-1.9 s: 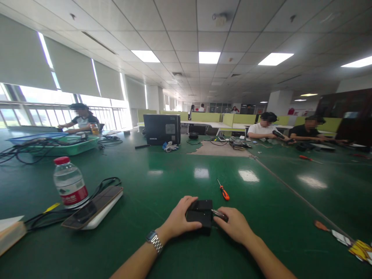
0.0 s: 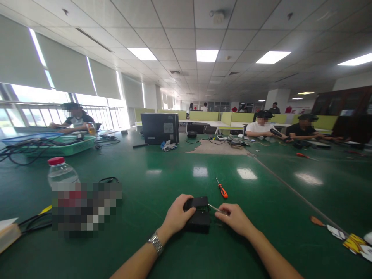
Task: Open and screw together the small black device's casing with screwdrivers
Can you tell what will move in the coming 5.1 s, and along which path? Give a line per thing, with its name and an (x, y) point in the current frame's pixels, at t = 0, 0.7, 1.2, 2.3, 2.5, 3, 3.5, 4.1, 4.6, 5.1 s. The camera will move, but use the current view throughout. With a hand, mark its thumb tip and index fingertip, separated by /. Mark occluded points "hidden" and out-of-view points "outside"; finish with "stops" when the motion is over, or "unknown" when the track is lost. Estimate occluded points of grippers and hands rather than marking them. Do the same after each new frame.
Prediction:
small black device with cover: (198, 214) (193, 208) stops
black-handled screwdriver: (220, 211) (221, 213) (221, 211) (220, 212) (220, 213) (214, 214) stops
left hand: (193, 208)/(195, 201) (188, 201)/(188, 194) (188, 201)/(188, 195) (189, 204)/(190, 197) (189, 204)/(190, 197) (189, 204)/(190, 197) (188, 203)/(190, 196) (188, 201)/(190, 198) (188, 201)/(190, 198) (195, 221)/(194, 199)
right hand: (217, 213)/(219, 217) (222, 215)/(220, 217) (222, 214)/(219, 214) (219, 213)/(216, 213) (218, 215)/(215, 215) (211, 215)/(207, 212) (208, 217)/(206, 216) (207, 219)/(206, 220) (207, 215)/(206, 218) (208, 215)/(207, 219)

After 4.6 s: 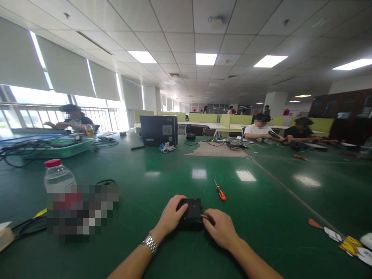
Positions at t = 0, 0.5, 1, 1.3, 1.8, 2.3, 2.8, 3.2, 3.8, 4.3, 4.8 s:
black-handled screwdriver: (209, 219) (210, 218) (210, 218) (216, 214) (218, 212) (216, 213) (217, 211) (219, 210) (208, 213) (206, 213) (216, 209)
left hand: (186, 204)/(188, 201) (193, 225)/(192, 202) (191, 222)/(192, 207) (192, 222)/(190, 208) (191, 221)/(189, 208) (192, 221)/(190, 208) (192, 222)/(190, 207) (192, 222)/(189, 206) (193, 221)/(191, 200) stops
right hand: (205, 218)/(205, 221) (206, 218)/(205, 222) (205, 219)/(204, 222) (212, 214)/(211, 216) (215, 212)/(216, 215) (213, 212)/(213, 215) (212, 210)/(213, 216) (216, 209)/(217, 215) (207, 215)/(203, 212) (205, 221)/(202, 211) (216, 210)/(212, 212)

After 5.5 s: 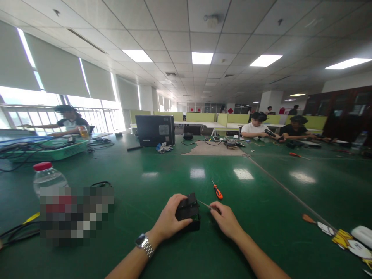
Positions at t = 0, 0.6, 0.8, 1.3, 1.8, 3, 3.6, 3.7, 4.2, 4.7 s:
left hand: (190, 220)/(188, 199) (190, 227)/(190, 200) (190, 225)/(188, 200) (189, 219)/(185, 197) (193, 227)/(191, 201) (190, 221)/(186, 199) (190, 221)/(188, 200) (189, 220)/(187, 200) (184, 219)/(187, 200) (183, 220)/(185, 200)

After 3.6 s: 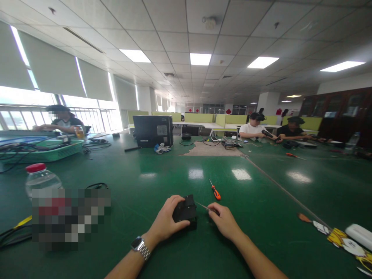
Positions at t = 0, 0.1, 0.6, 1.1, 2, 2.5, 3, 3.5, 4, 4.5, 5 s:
small black device with cover: (185, 212) (185, 212) (185, 212) (184, 213) (183, 212) (181, 211) (181, 211) (185, 215) (178, 215) (186, 215) (185, 214)
left hand: (188, 222)/(186, 201) (187, 221)/(185, 201) (182, 220)/(184, 202) (181, 221)/(183, 201) (181, 216)/(181, 201) (180, 214)/(178, 199) (179, 213)/(178, 198) (189, 220)/(189, 198) (215, 249)/(208, 246) (196, 217)/(196, 199) (188, 224)/(185, 196)
right hand: (210, 212)/(206, 212) (210, 212)/(206, 212) (210, 212)/(207, 213) (210, 212)/(207, 214) (210, 212)/(207, 213) (210, 212)/(206, 213) (210, 213)/(207, 214) (210, 213)/(206, 213) (210, 213)/(206, 213) (211, 211)/(208, 210) (215, 212)/(214, 212)

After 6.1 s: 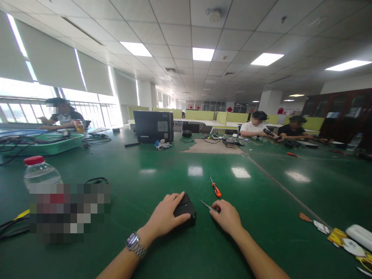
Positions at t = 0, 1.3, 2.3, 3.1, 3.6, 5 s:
small black device with cover: (185, 211) (187, 213) (188, 217) (183, 219) (182, 220) (187, 221)
left hand: (189, 215)/(185, 193) (191, 222)/(196, 205) (190, 235)/(198, 210) (182, 204)/(187, 198) (190, 208)/(194, 197) (194, 235)/(198, 219)

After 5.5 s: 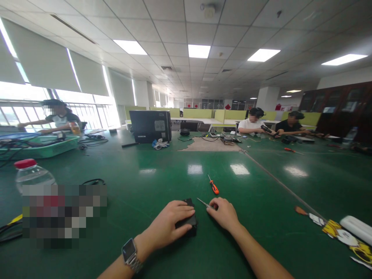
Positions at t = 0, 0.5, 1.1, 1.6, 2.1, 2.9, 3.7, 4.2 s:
left hand: (191, 228)/(199, 214) (191, 225)/(198, 215) (192, 227)/(198, 216) (195, 226)/(197, 219) (191, 224)/(199, 213) (193, 222)/(202, 210) (192, 220)/(201, 212) (204, 216)/(208, 207)

